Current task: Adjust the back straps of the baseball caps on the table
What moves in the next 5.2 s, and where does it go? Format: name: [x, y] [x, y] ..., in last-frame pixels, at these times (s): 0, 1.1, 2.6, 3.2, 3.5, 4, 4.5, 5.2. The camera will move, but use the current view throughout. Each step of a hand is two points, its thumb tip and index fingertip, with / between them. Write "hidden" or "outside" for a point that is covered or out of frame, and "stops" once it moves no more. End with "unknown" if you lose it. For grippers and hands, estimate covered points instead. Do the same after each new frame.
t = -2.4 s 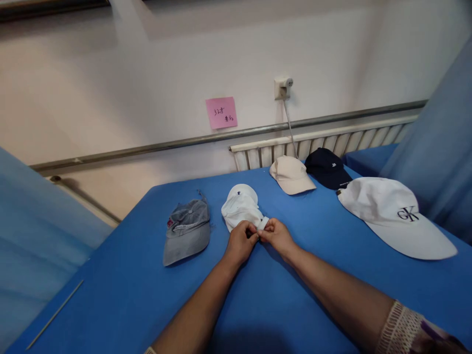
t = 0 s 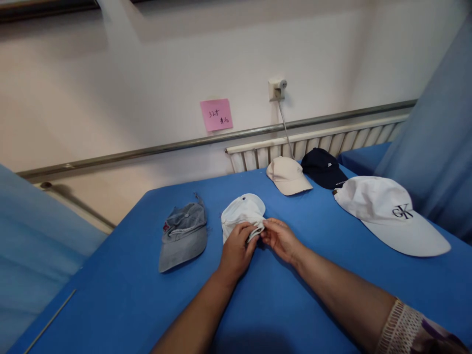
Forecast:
left hand: [257, 238]/[260, 228] [257, 240]/[262, 235] [255, 231]/[249, 232] [255, 232]/[250, 232] [257, 235]/[254, 233] [258, 240]/[259, 236] [257, 239]/[258, 235] [255, 234]/[252, 233]
right hand: [263, 222]/[264, 225] [261, 228]/[264, 232] stops

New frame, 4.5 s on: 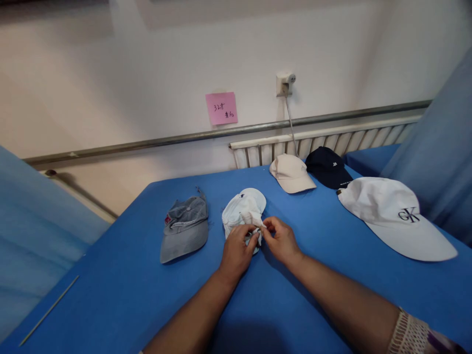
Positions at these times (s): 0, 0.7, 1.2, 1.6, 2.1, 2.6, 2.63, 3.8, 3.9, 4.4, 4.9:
white baseball cap with small navy polo logo: [244, 214] [244, 217] [245, 218] [245, 219] [248, 222] [253, 221] [253, 221] [258, 232] [257, 230] [242, 228] [246, 232]
left hand: [258, 235]/[259, 231] [256, 230]/[253, 229] [255, 229]/[251, 226] [255, 230]/[254, 228] [238, 223]/[236, 217] [243, 223]/[235, 218] [243, 223]/[236, 219] [252, 233]/[253, 234] [244, 228]/[245, 230] [219, 221]/[218, 221] [227, 219]/[225, 222]
right hand: [263, 228]/[261, 228] [261, 228]/[262, 228] [261, 226]/[265, 226] [261, 226]/[267, 234] [263, 225]/[268, 225] [268, 221]/[267, 217] [268, 222]/[267, 217] [270, 215]/[270, 217] [272, 213]/[273, 215] [271, 219]/[268, 217] [265, 232]/[263, 233]

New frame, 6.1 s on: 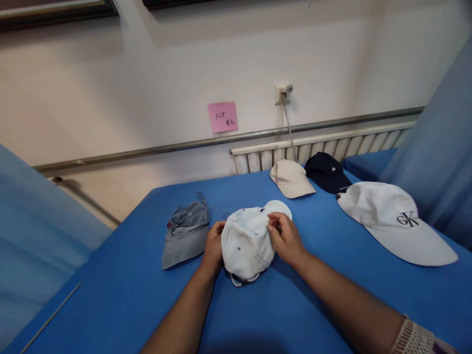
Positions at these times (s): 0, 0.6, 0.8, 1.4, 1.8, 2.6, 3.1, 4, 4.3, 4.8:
white baseball cap with small navy polo logo: [249, 241] [254, 249] [254, 248] [250, 244] [250, 245] [249, 251] [250, 253] [249, 259] [252, 255] [253, 252]
left hand: [234, 228]/[230, 228] [238, 228]/[236, 230] [238, 228]/[235, 229] [236, 231]/[233, 230] [235, 226]/[233, 230] [235, 229]/[234, 229] [228, 231]/[227, 233] [237, 236]/[233, 238] [234, 234]/[232, 237] [233, 230]/[232, 233]
right hand: [271, 226]/[269, 217] [268, 247]/[264, 246] [268, 245]/[264, 244] [272, 228]/[268, 220] [267, 231]/[263, 219] [269, 235]/[266, 238] [270, 235]/[269, 238] [267, 232]/[263, 225] [274, 220]/[273, 217] [271, 224]/[269, 223]

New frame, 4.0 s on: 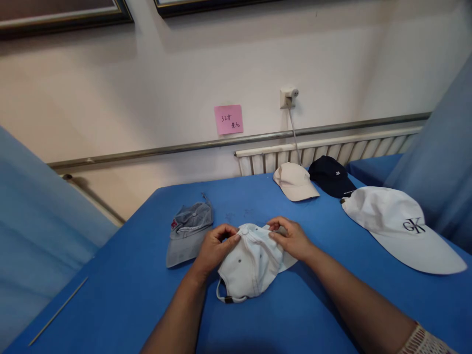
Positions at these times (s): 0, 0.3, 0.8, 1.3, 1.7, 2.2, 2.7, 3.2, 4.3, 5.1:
white baseball cap with small navy polo logo: [253, 260] [255, 256] [257, 253] [262, 253] [263, 253] [265, 257] [255, 252] [255, 256] [251, 265] [253, 264]
left hand: [241, 237]/[237, 238] [238, 235]/[236, 237] [237, 230]/[236, 234] [241, 235]/[241, 232] [249, 250]/[252, 245] [253, 255]/[251, 255] [236, 232]/[232, 232] [238, 238]/[238, 232] [230, 233]/[229, 228] [247, 246]/[248, 234]
right hand: [271, 234]/[267, 226] [277, 221]/[276, 219] [275, 225]/[273, 225] [282, 217]/[282, 218] [270, 239]/[265, 240] [270, 240]/[267, 241] [275, 244]/[270, 243] [272, 250]/[267, 248] [273, 247]/[268, 247] [267, 247]/[265, 249]

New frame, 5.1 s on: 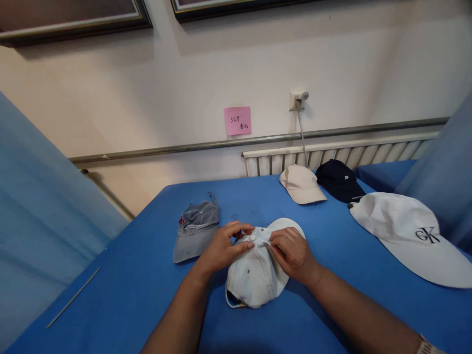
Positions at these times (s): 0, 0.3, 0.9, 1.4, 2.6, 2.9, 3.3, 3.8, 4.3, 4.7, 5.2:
white baseball cap with small navy polo logo: [260, 264] [261, 263] [261, 263] [267, 263] [331, 249] [329, 249] [326, 231] [347, 227] [340, 232] [343, 232] [349, 239]
left hand: [254, 245]/[255, 233] [255, 242]/[256, 240] [257, 240]/[258, 239] [258, 241]/[261, 240] [323, 206]/[328, 209] [326, 205]/[328, 208] [326, 193]/[332, 193] [347, 190]/[353, 190] [341, 195]/[349, 195] [333, 195]/[342, 194] [227, 229]/[231, 224]
right hand: [273, 247]/[271, 249] [282, 233]/[276, 230] [277, 239]/[276, 240] [288, 223]/[289, 230] [352, 215]/[347, 218] [343, 222]/[344, 220] [403, 210]/[397, 211] [387, 211]/[384, 213] [368, 220]/[365, 224] [374, 217]/[371, 220] [334, 245]/[332, 233]

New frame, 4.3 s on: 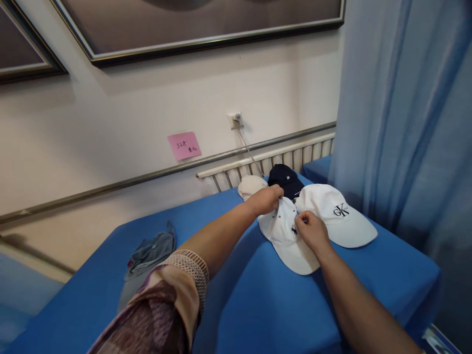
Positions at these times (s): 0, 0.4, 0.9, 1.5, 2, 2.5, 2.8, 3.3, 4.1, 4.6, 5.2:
gray baseball cap with white lettering: [148, 263] [148, 263] [148, 263] [136, 274] [197, 258] [193, 261] [192, 259] [187, 256] [180, 269] [183, 269] [184, 271]
left hand: [275, 202]/[282, 201] [266, 204]/[273, 202] [179, 264]/[184, 257] [172, 266]/[171, 258] [185, 263]/[196, 255] [189, 264]/[198, 253] [211, 281]/[214, 270] [193, 257]/[196, 257] [201, 261]/[205, 262] [192, 256]/[194, 255] [197, 260]/[202, 262]
right hand: [298, 219]/[297, 223] [301, 215]/[300, 218] [262, 252]/[257, 242] [224, 267]/[218, 265] [239, 238]/[237, 234] [235, 252]/[232, 250] [237, 249]/[235, 248] [234, 255]/[230, 255] [209, 275]/[200, 261] [217, 262]/[208, 259] [217, 250]/[218, 252]

